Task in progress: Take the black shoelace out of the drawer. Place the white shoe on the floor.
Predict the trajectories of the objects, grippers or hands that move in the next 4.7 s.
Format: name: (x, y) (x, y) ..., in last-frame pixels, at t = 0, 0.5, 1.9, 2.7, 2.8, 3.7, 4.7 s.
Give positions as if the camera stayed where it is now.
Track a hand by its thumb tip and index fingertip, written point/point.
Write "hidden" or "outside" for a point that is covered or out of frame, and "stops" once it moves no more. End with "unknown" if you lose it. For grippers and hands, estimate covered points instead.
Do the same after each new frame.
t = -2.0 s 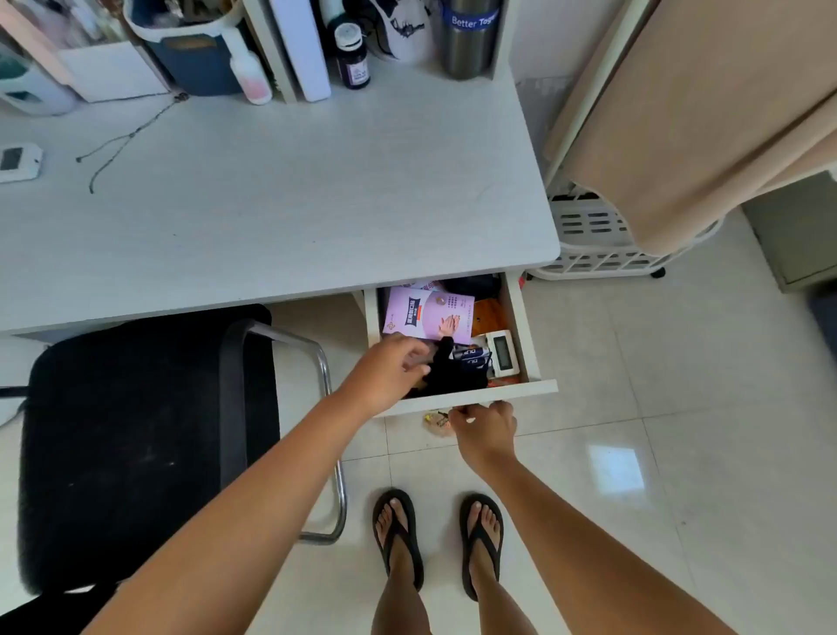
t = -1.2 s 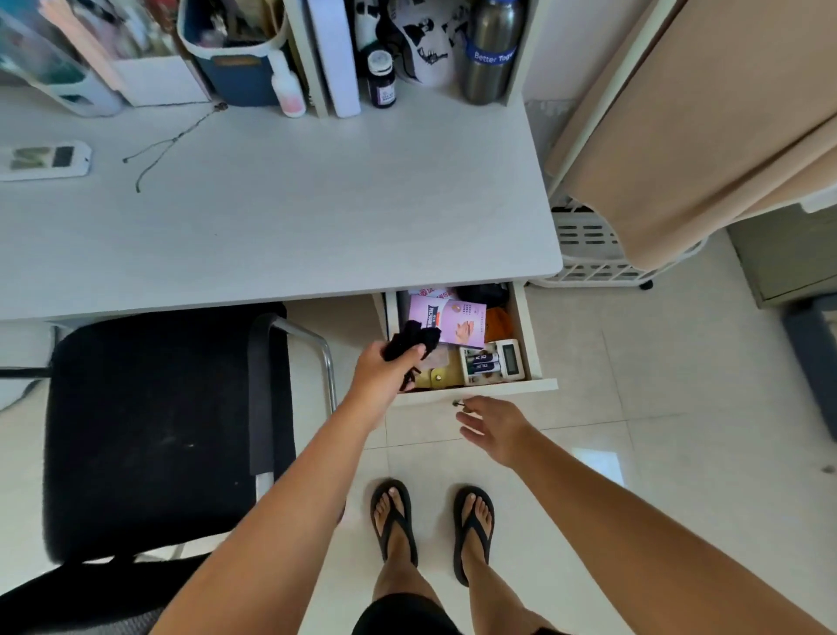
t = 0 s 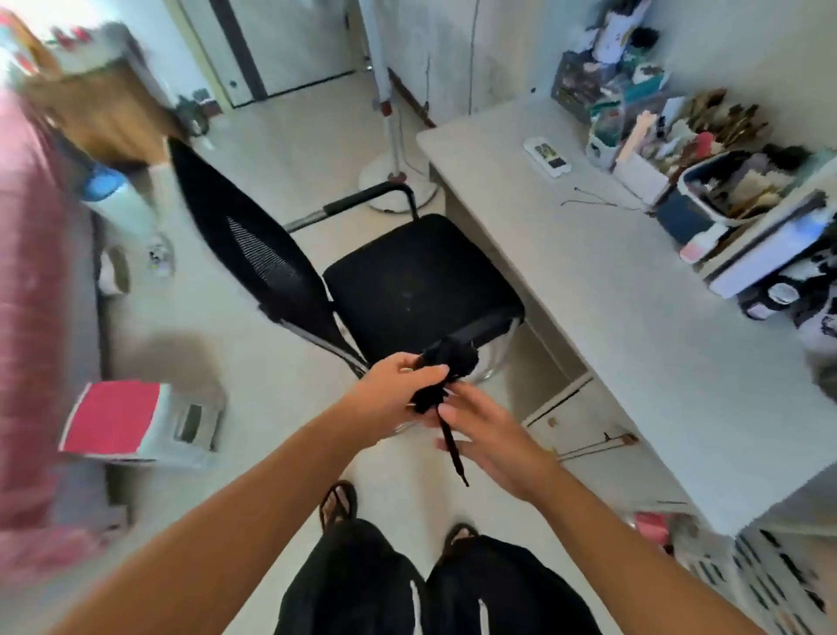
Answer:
black shoelace bundle: (445, 369) (130, 416) (95, 121) (187, 227) (198, 231) (207, 212) (207, 212)
white and purple sneaker: hidden (153, 257) (153, 257) (153, 257) (155, 249) (180, 239) (156, 224)
white and purple sneaker: hidden (104, 277) (104, 277) (104, 277) (104, 277) (115, 267) (167, 253)
left hand: (443, 370)/(442, 376) (50, 451)/(68, 441) (2, 145)/(12, 148) (155, 261)/(137, 257) (164, 255)/(145, 250) (134, 270)/(116, 280) (164, 258)/(160, 255)
right hand: (439, 401)/(431, 378) (127, 407)/(131, 409) (106, 129)/(109, 135) (195, 235)/(200, 235) (206, 237)/(211, 235) (196, 241)/(198, 239) (167, 253)/(167, 251)

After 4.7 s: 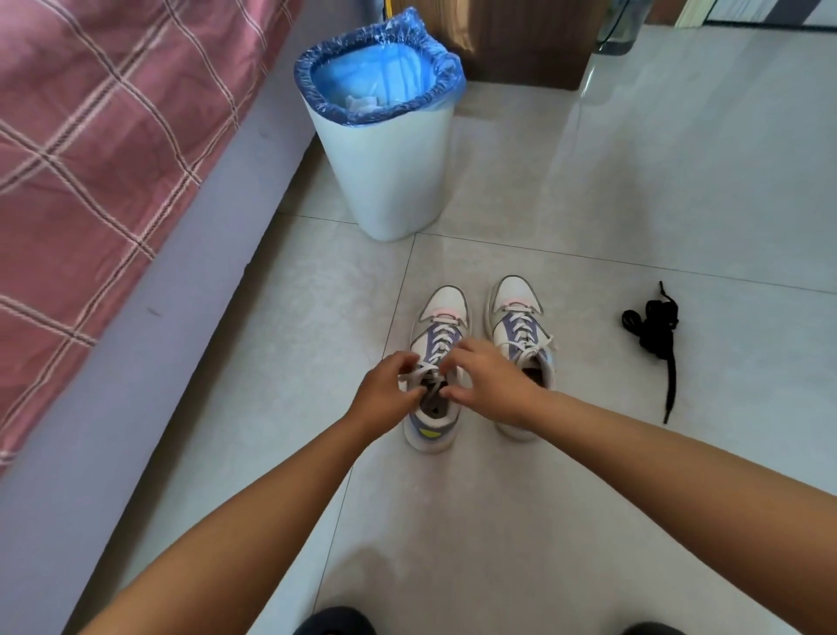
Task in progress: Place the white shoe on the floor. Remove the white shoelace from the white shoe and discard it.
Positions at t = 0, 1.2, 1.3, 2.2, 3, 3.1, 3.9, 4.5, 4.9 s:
left hand: (423, 383)/(418, 358) (435, 367)/(431, 356) (438, 375)/(432, 363) (447, 360)/(444, 359) (382, 319)/(375, 310) (439, 358)/(436, 353) (454, 388)/(434, 368) (378, 323)/(376, 326) (307, 362)/(299, 352)
right hand: (445, 387)/(445, 369) (494, 316)/(489, 313) (489, 328)/(482, 322) (446, 364)/(447, 360) (456, 359)/(456, 365) (454, 359)/(456, 363) (456, 370)/(460, 366) (450, 370)/(458, 361) (453, 373)/(455, 361)

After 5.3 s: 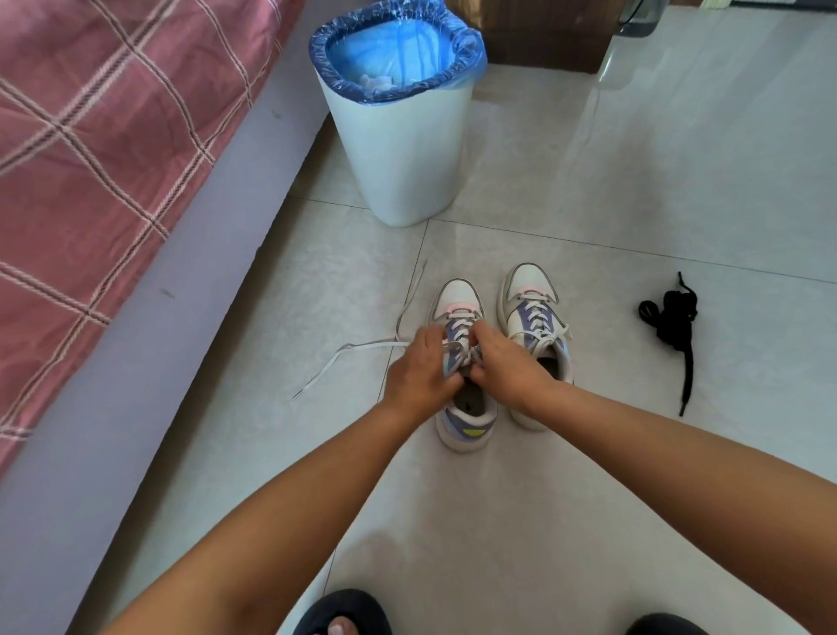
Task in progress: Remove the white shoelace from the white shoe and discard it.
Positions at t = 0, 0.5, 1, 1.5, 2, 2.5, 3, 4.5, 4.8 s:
white and purple sneaker: (462, 365) (442, 389) (445, 388) (444, 381) (443, 381) (441, 379) (442, 380) (432, 381) (433, 383)
white shoelace: (458, 336) (458, 336) (438, 364) (452, 361) (441, 359) (438, 361) (441, 355) (419, 358) (420, 359)
left hand: (455, 368)/(440, 335) (417, 394)/(420, 370) (451, 396)/(444, 375) (447, 387)/(442, 377) (441, 348)/(444, 355) (358, 376)/(350, 387) (445, 362)/(423, 375) (401, 346)/(407, 362) (397, 347)/(406, 364)
right hand: (470, 366)/(471, 346) (469, 383)/(468, 369) (454, 376)/(450, 387) (568, 259)/(577, 290) (480, 352)/(483, 313) (456, 387)/(469, 363) (467, 396)/(474, 370) (431, 368)/(436, 355) (455, 396)/(445, 372)

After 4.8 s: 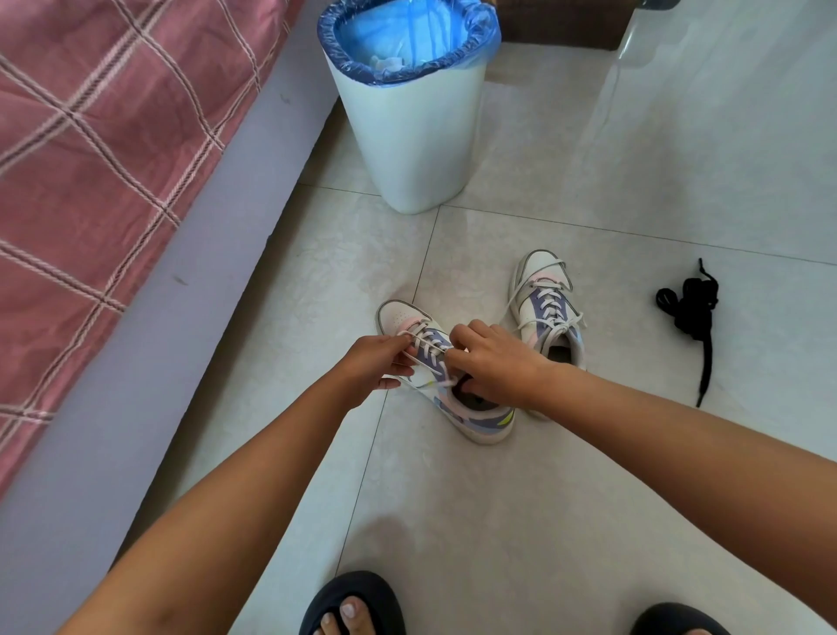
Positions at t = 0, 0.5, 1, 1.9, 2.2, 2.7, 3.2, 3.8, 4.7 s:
white and purple sneaker: (443, 372) (442, 372) (442, 373) (444, 374) (442, 379) (449, 375) (461, 366) stops
white shoelace: (430, 347) (429, 346) (428, 345) (431, 351) (419, 350) (431, 350) (455, 339) (461, 343) (462, 342)
left hand: (407, 335)/(416, 352) (408, 337)/(418, 356) (409, 337)/(419, 354) (402, 340)/(408, 368) (352, 323)/(364, 332) (309, 361)/(317, 348) (462, 384)/(441, 375) (432, 369)/(434, 348) (426, 365)/(432, 349)
right hand: (466, 384)/(455, 361) (466, 388)/(464, 369) (456, 378)/(451, 370) (494, 379)/(500, 360) (496, 377)/(500, 362) (493, 392)/(498, 382) (491, 373)/(505, 373) (406, 235)/(397, 231) (468, 355)/(476, 376)

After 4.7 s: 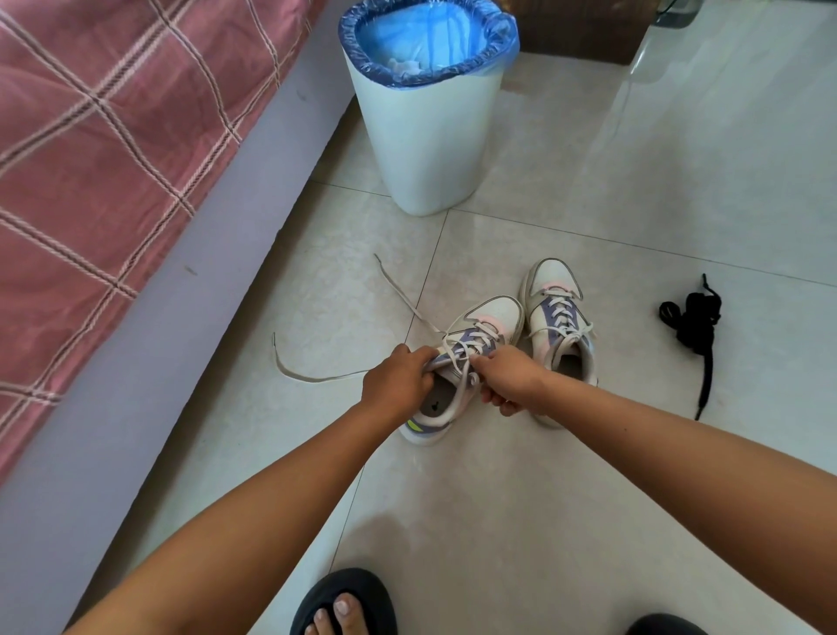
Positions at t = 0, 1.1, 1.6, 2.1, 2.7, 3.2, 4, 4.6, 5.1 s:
white shoelace: (467, 344) (468, 346) (467, 337) (470, 337) (454, 348) (456, 353) (452, 348) (448, 338) (448, 335)
left hand: (429, 366)/(436, 350) (425, 370)/(431, 351) (422, 370)/(424, 354) (421, 372)/(418, 354) (427, 369)/(412, 364) (449, 360)/(434, 373) (425, 354)/(419, 341) (413, 350)/(403, 355) (406, 347)/(401, 347)
right hand: (472, 357)/(479, 379) (461, 365)/(467, 392) (498, 322)/(498, 352) (561, 246)/(547, 266) (484, 368)/(489, 346) (463, 361)/(479, 367) (475, 351)/(483, 344) (487, 345)/(496, 344) (503, 330)/(500, 328)

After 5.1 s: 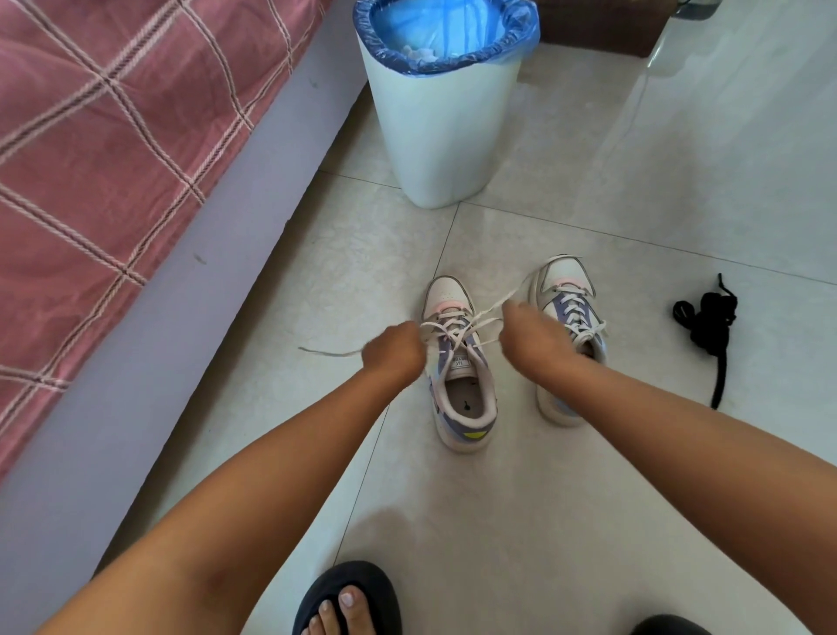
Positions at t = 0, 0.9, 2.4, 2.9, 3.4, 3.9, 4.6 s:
white and purple sneaker: (459, 365) (459, 365) (444, 349) (469, 367) (473, 368) (472, 373) (489, 387)
white shoelace: (458, 330) (465, 321) (440, 318) (466, 331) (470, 336) (472, 344) (470, 346)
left hand: (415, 341)/(410, 341) (429, 331)/(423, 337) (403, 338)/(398, 343) (435, 344)/(417, 355) (440, 362)/(426, 335) (428, 365)/(455, 342) (446, 318)/(428, 320)
right hand: (514, 326)/(511, 324) (515, 324)/(521, 308) (457, 353)/(467, 344) (483, 369)/(496, 355) (502, 366)/(506, 351) (501, 372)/(485, 351) (510, 375)/(498, 357)

